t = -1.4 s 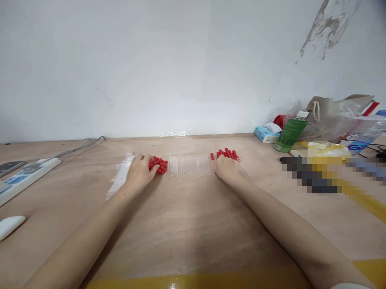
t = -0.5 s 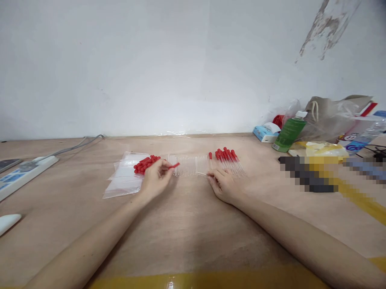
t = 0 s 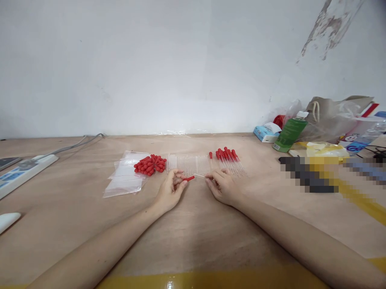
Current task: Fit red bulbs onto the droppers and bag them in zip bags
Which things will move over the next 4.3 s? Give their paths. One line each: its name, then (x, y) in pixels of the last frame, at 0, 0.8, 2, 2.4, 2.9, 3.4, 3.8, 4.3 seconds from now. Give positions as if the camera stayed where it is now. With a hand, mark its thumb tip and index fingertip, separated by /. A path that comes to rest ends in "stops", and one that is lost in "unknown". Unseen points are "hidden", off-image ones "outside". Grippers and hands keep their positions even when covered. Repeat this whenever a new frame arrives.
red rubber bulb: (189, 178) (188, 180) (189, 181) (187, 187) (186, 188) (194, 178) (228, 152) hidden
clear glass dropper tube: (204, 177) (202, 182) (201, 180) (200, 184) (200, 187) (207, 180) hidden hidden
left hand: (187, 182)/(183, 173) (190, 184)/(192, 179) (190, 180)/(190, 187) (193, 189)/(193, 189) (194, 191)/(193, 189) (193, 190)/(190, 172) (190, 189)/(193, 183) (190, 189)/(192, 187)
right hand: (209, 181)/(206, 180) (207, 185)/(205, 186) (205, 184)/(203, 184) (207, 183)/(202, 184) (203, 186)/(202, 191) (208, 180)/(209, 183) (228, 156)/(230, 162) (212, 158)/(213, 161)

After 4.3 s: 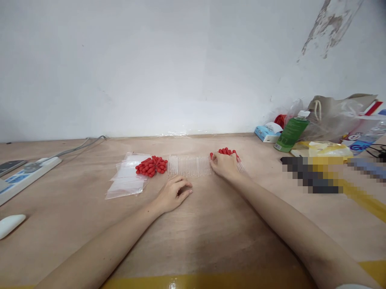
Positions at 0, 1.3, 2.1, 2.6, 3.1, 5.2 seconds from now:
red rubber bulb: hidden (161, 157) (187, 179) (188, 190) (189, 193) (209, 156)
clear glass dropper tube: hidden (207, 177) (201, 181) (202, 187) (201, 191) (214, 165)
left hand: (191, 190)/(194, 188) (163, 159)/(164, 154) (190, 183)/(190, 177) (193, 191)/(195, 192) (194, 195)/(195, 196) (158, 161)/(158, 161)
right hand: (213, 159)/(214, 161) (211, 178)/(212, 180) (204, 184)/(201, 183) (206, 187)/(203, 188) (203, 190)/(206, 195) unknown

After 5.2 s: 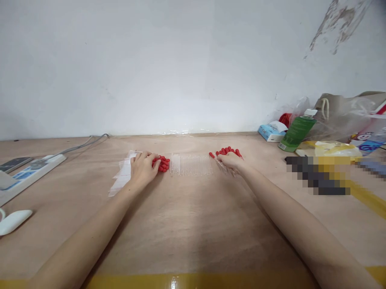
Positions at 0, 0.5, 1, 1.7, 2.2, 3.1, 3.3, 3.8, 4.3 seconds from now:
red rubber bulb: hidden hidden (175, 162) (187, 177) (188, 184) (188, 190) (189, 185) (217, 155) hidden
clear glass dropper tube: hidden (214, 152) (212, 162) (202, 178) (202, 183) (201, 189) (202, 186) hidden hidden
left hand: (160, 159)/(160, 159) (165, 157)/(164, 158) (173, 160)/(172, 158) (190, 180)/(186, 178) (192, 186)/(193, 185) (194, 192)/(196, 191) (191, 189)/(193, 178) (188, 186)/(190, 184) (188, 187)/(192, 180)

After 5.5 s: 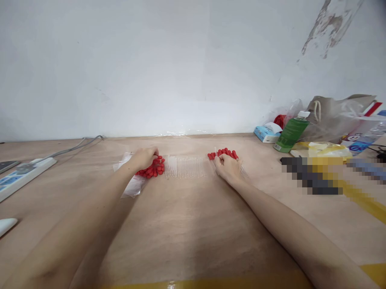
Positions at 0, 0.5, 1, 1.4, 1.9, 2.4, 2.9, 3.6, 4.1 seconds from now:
red rubber bulb: (156, 153) (178, 179) (181, 186) (182, 187) (185, 195) (184, 196) (209, 156) hidden hidden
clear glass dropper tube: (218, 159) (203, 174) (198, 182) (197, 186) (199, 192) (197, 195) (219, 163) hidden hidden
left hand: (156, 155)/(158, 156) (182, 182)/(181, 178) (186, 190)/(180, 190) (187, 190)/(188, 186) (191, 197)/(192, 197) (191, 197)/(192, 198) (187, 193)/(190, 187) (188, 196)/(192, 198) (188, 197)/(189, 199)
right hand: (218, 157)/(218, 165) (210, 177)/(205, 175) (206, 186)/(197, 183) (204, 189)/(196, 187) (206, 191)/(199, 193) (199, 195)/(199, 199) (218, 165)/(219, 170) (214, 160)/(218, 165) (210, 164)/(213, 167)

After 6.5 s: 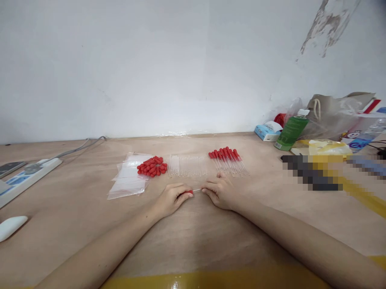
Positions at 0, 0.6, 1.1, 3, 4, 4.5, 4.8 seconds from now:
red rubber bulb: (188, 191) (186, 192) (218, 148) hidden hidden hidden hidden
clear glass dropper tube: (201, 189) (200, 190) (226, 156) hidden hidden hidden hidden
red rubber bulb: hidden hidden hidden (162, 158) (160, 154) (183, 183) (184, 184)
clear glass dropper tube: hidden hidden hidden (216, 169) (215, 169) (209, 175) (203, 184)
left hand: (192, 194)/(194, 196) (193, 193)/(194, 194) (188, 190)/(190, 188) (161, 159)/(162, 160) (153, 158)/(161, 158) (186, 184)/(183, 182) (188, 186)/(182, 185)
right hand: (205, 188)/(202, 192) (199, 192)/(200, 197) (227, 157)/(223, 155) (218, 175)/(212, 170) (217, 175)/(212, 172) (212, 178)/(208, 178) (206, 187)/(203, 187)

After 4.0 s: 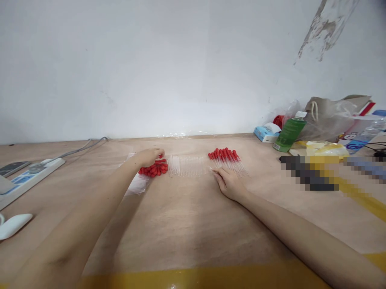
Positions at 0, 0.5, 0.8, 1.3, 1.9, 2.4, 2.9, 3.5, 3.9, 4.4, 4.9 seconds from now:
red rubber bulb: (160, 155) (183, 183) (184, 184) (187, 183) (190, 195) (190, 196) (189, 193) (211, 157) (207, 156) hidden hidden
clear glass dropper tube: (214, 169) (209, 176) (202, 184) (201, 184) (203, 192) (204, 194) (202, 192) hidden hidden hidden hidden
left hand: (154, 159)/(162, 158) (186, 184)/(183, 182) (188, 186)/(182, 185) (189, 186)/(192, 183) (193, 196)/(196, 197) (195, 197)/(196, 198) (194, 196)/(197, 196) (189, 192)/(192, 189) (189, 192)/(192, 192) (189, 192)/(192, 192) (166, 169)/(166, 168)
right hand: (217, 175)/(211, 172) (212, 178)/(208, 178) (206, 187)/(202, 187) (204, 187)/(200, 187) (205, 191)/(202, 193) (206, 194)/(207, 199) (201, 193)/(202, 200) (214, 161)/(216, 168) (208, 159)/(213, 163) (204, 162)/(205, 164) (213, 170)/(209, 165)

